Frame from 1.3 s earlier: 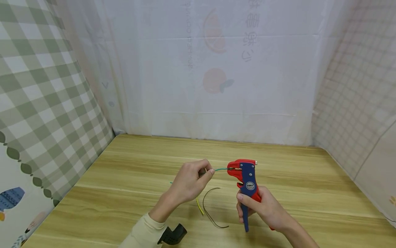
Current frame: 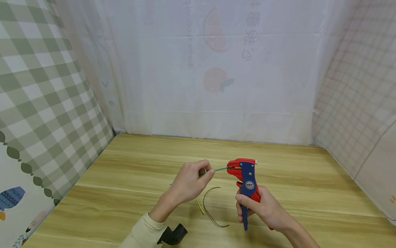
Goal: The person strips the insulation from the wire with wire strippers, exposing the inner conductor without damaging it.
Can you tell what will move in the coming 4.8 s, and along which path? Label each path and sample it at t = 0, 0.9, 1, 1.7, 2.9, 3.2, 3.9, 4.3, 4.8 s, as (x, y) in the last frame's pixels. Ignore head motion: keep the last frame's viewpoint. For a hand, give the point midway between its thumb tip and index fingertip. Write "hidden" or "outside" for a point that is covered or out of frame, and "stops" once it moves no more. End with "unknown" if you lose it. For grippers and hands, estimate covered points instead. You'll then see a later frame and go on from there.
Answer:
green wire: (204, 174) (203, 173) (203, 173) (203, 174) (202, 172) (199, 171) (197, 169) stops

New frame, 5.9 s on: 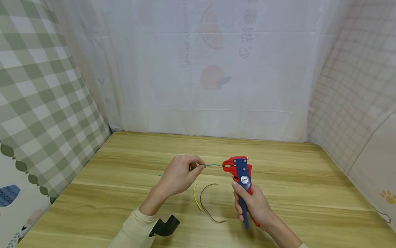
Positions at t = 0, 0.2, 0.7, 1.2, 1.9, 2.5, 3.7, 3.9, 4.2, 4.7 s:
red and blue wire stripper: (245, 184) (245, 184) (245, 184) (243, 184) (242, 185) (241, 185) (244, 185) (255, 182) (271, 178) (266, 179)
green wire: (193, 167) (193, 166) (192, 165) (190, 164) (188, 164) (186, 165) (185, 163) (182, 159) (174, 159) (176, 164)
left hand: (208, 169) (207, 168) (206, 168) (204, 167) (202, 167) (201, 168) (198, 167) (191, 161) (184, 161) (188, 165)

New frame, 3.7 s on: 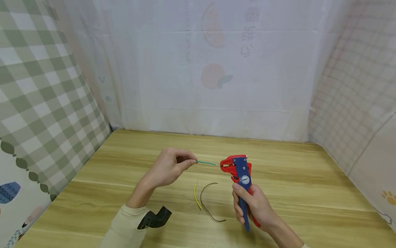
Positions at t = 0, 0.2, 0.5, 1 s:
red and blue wire stripper: (245, 184) (256, 181) (273, 177) (267, 178)
green wire: (186, 162) (184, 158) (175, 157) (177, 163)
left hand: (200, 166) (192, 159) (185, 160) (189, 164)

